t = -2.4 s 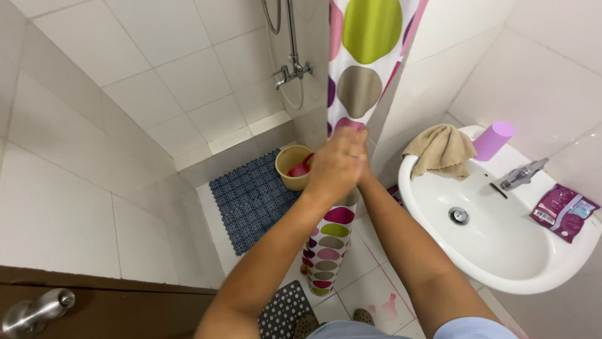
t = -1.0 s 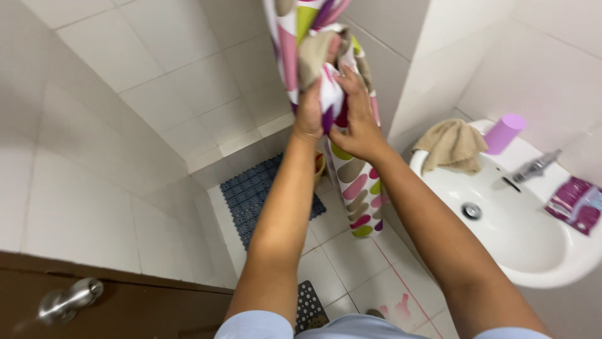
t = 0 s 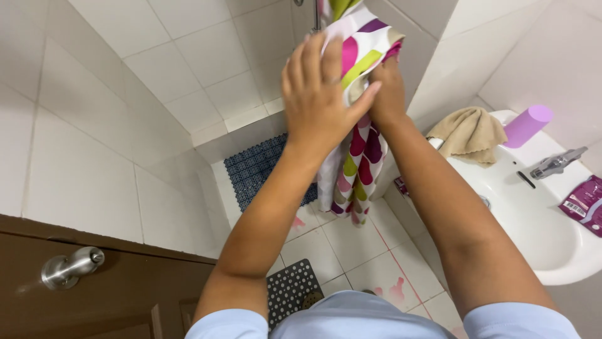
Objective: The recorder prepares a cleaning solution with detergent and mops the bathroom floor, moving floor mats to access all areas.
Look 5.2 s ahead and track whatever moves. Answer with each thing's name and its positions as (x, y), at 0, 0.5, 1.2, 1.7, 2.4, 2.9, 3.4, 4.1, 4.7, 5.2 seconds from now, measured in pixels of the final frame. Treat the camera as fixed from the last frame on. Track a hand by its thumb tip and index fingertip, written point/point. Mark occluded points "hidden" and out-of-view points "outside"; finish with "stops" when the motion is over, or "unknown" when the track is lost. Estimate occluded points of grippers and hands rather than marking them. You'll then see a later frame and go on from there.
polka-dot shower curtain: (362, 80) (339, 94) (331, 105) (339, 123) (364, 137) (344, 128) (332, 128) (309, 128) stops
left hand: (367, 81)/(331, 44) (285, 113)/(274, 100) (312, 96)/(315, 91) (338, 111)/(337, 98) (363, 148)/(362, 152) (335, 155)/(332, 140) (325, 153)/(306, 123) outside outside outside
right hand: (367, 72)/(368, 56) (365, 92)/(356, 82) (355, 105)/(345, 90) (348, 113)/(343, 94) (354, 124)/(358, 116) (379, 113)/(368, 115) (386, 129)/(374, 129) outside outside outside

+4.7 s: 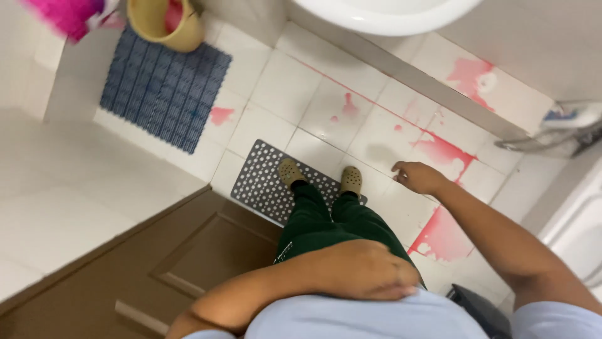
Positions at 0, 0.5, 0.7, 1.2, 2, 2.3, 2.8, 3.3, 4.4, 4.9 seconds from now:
polka-dot shower curtain: (71, 15) (71, 15) (71, 15) (71, 15) outside outside stops
yellow bucket: (166, 21) (166, 21) (166, 21) (166, 21) (166, 21) (166, 21) (166, 21) (167, 10) (152, 39) (152, 39)
red water dipper: (173, 17) (173, 17) (173, 17) (173, 17) (173, 17) (173, 17) (173, 17) (173, 17) (178, 57) (155, 55)
left hand: (408, 296)/(406, 289) (394, 236)/(388, 235) (359, 219)/(359, 222) (236, 173)/(246, 178) (50, 119)/(72, 122) (64, 88)/(73, 88) (158, 116)/(164, 117) (162, 113)/(158, 108) (158, 128)/(154, 123) (153, 125)/(151, 121)
right hand: (396, 179)/(395, 172) (408, 199)/(405, 193) (403, 151)/(398, 143) (278, 123)/(273, 117) outside outside (202, 44)/(214, 48) (205, 37)/(208, 40) (180, 19)/(192, 31) (166, 45)/(169, 44)

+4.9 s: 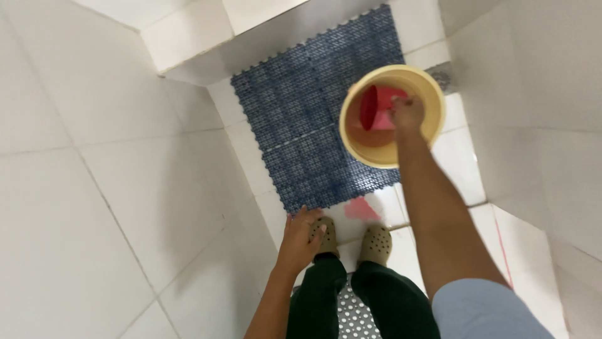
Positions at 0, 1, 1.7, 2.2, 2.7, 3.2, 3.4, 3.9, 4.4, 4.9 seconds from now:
red water dipper: (380, 108) (246, 230) (196, 233) (256, 251) (317, 282) outside outside hidden hidden hidden
left hand: (325, 231)/(323, 216) (286, 258)/(282, 255) (264, 254)/(263, 245) (303, 264)/(303, 252) (335, 266)/(330, 265) outside outside unknown

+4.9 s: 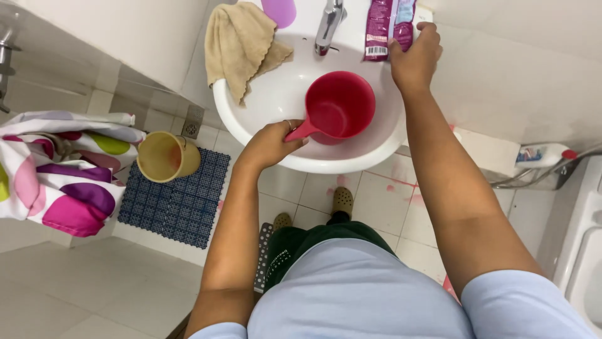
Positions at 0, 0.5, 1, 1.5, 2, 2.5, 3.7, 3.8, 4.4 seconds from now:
red water dipper: (339, 106) (330, 100) (325, 116) stops
purple detergent sachet: (388, 28) (391, 48) (393, 77) (374, 91) (327, 97) (322, 82) (284, 84) (288, 85) (295, 90)
left hand: (307, 141)/(303, 125) (297, 135)/(292, 109) (357, 102)/(353, 63) (372, 73)/(374, 69) (339, 73)/(342, 70) (324, 65)/(329, 60) (273, 56)/(273, 55) (274, 56)/(273, 55) (285, 61)/(286, 59)
right hand: (393, 42)/(420, 25) (417, 56)/(418, 46) (417, 89)/(420, 79) (391, 92)/(402, 66) (350, 73)/(354, 73) (336, 68)/(342, 63) (287, 67)/(297, 62) (288, 66)/(299, 63) (297, 68)/(306, 65)

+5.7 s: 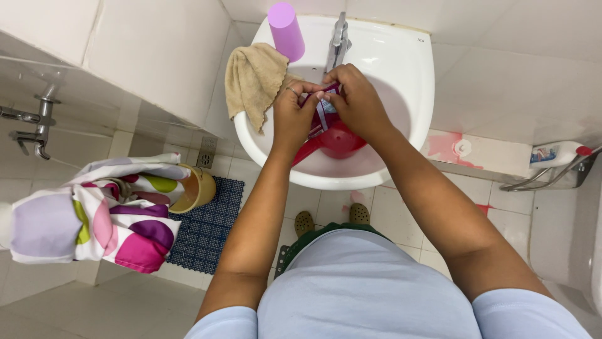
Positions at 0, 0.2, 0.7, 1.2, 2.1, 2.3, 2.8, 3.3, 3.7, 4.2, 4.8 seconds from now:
purple detergent sachet: (321, 111) (323, 112) (320, 113) (327, 105) (340, 121) (338, 119) (342, 124) (327, 93) (322, 111) (335, 107) (352, 118)
beige cloth: (255, 80) (255, 80) (255, 80) (255, 80) (255, 80) (255, 80) (255, 80) (268, 74) (243, 56) (306, 6) (296, 20)
left hand: (321, 93)/(321, 93) (324, 90)/(323, 91) (320, 87)/(321, 91) (322, 90)/(323, 95) (333, 97)/(338, 87) (340, 103)/(344, 94) (341, 96)/(345, 97) (277, 78)/(243, 49) (228, 61)/(223, 43) (302, 20)/outside (347, 100)/(351, 91)
right hand: (321, 93)/(328, 87) (328, 92)/(335, 88) (329, 92)/(332, 91) (333, 82)/(346, 93) (345, 91)/(345, 98) (341, 96)/(345, 99) (349, 98)/(350, 96) (344, 99)/(348, 100) (337, 108)/(343, 109) (351, 101)/(355, 100) (354, 95)/(359, 92)

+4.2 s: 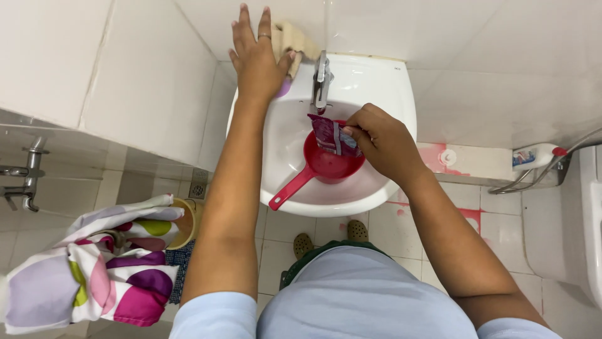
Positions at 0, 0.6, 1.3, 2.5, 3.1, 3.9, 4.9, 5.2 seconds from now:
purple detergent sachet: (333, 136) (350, 144) (320, 133) (328, 147) (318, 157) (336, 144) stops
beige cloth: (294, 42) (284, 55) stops
left hand: (292, 56)/(264, 11) (343, 128)/(346, 119) (313, 115)/(317, 118) (325, 118)/(327, 119) (314, 118)/(320, 121) (347, 137)/(339, 133) (333, 144)/(337, 140) (337, 142)/(340, 138)
right hand: (348, 129)/(352, 128) (350, 122)/(354, 119) (326, 123)/(322, 121) (324, 118)/(334, 112) (321, 130)/(323, 123) (347, 128)/(343, 125) (346, 133)/(342, 138) (354, 125)/(350, 131)

